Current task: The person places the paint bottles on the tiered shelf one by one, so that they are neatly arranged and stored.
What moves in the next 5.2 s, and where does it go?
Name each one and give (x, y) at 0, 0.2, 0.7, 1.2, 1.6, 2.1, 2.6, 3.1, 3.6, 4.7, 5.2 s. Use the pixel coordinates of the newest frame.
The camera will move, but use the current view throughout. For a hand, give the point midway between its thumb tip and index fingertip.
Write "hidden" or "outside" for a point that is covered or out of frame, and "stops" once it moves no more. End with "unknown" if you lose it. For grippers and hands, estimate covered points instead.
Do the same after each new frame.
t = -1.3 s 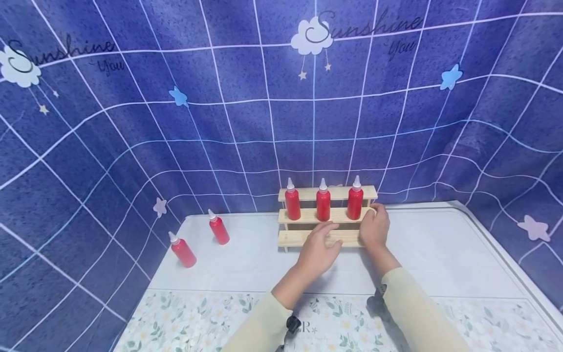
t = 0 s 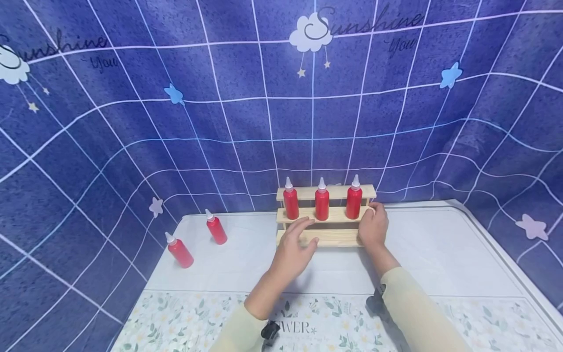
left hand: (310, 229) (306, 227) (294, 226) (277, 219) (264, 214) (251, 217) (240, 218) (232, 222) (221, 222) (206, 220) (209, 222)

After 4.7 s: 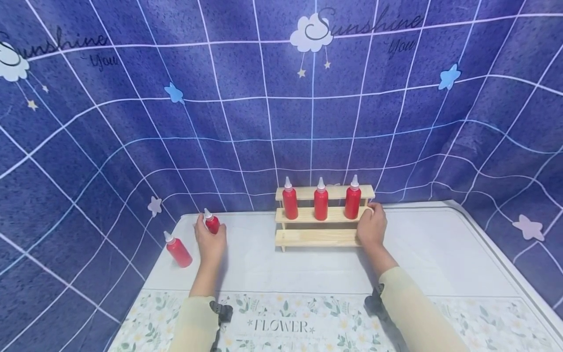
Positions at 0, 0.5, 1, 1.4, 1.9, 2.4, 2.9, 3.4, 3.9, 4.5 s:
red paint bottle with white nozzle: (213, 225) (211, 225) (213, 225) (215, 227) (220, 230) (231, 230) (246, 228) (258, 229) (271, 228) (278, 229)
left hand: (205, 220) (208, 221) (206, 224) (210, 225) (213, 227) (226, 223) (243, 222) (254, 220) (268, 219) (276, 220)

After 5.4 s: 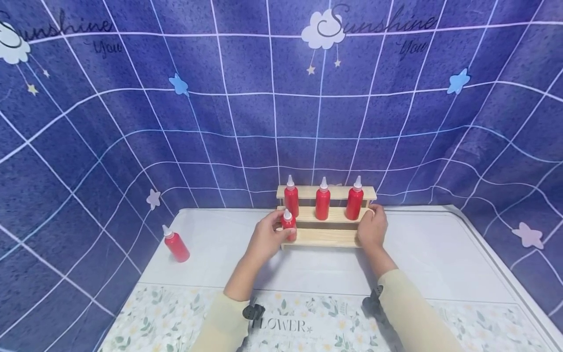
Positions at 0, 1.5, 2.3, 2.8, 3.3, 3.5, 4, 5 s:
left hand: (285, 220) (287, 219) (285, 221) (275, 223) (253, 211) (245, 209) (225, 207) (172, 209)

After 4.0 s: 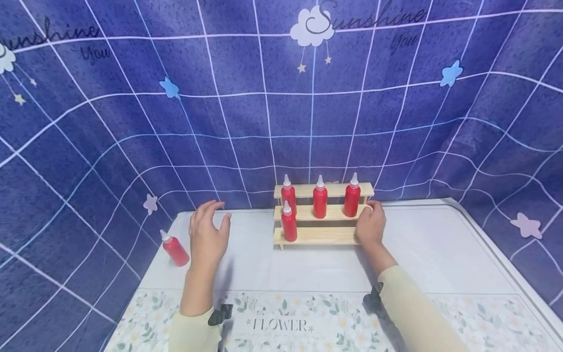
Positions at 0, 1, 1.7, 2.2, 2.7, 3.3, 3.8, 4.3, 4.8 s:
red paint bottle with white nozzle: (175, 249) (175, 249) (175, 249) (174, 250) (175, 248) (186, 241) (209, 236) (229, 228) (251, 226)
left hand: (220, 209) (168, 213) (165, 224) (167, 238) (171, 247) (180, 236) (203, 229) (225, 222) (250, 221)

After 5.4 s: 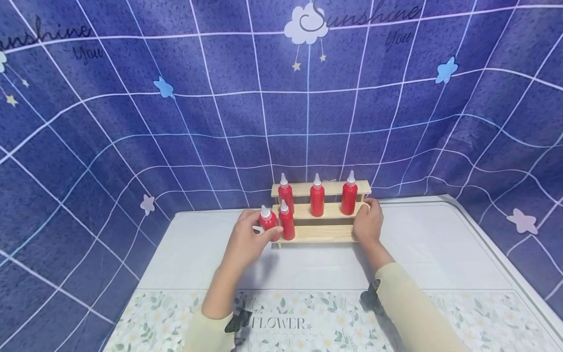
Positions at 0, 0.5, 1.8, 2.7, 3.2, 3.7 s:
red paint bottle with white nozzle: (270, 225) (290, 233) (309, 230) (315, 220) stops
left hand: (271, 223) (289, 233) (307, 231) (311, 226) (312, 227) (311, 240)

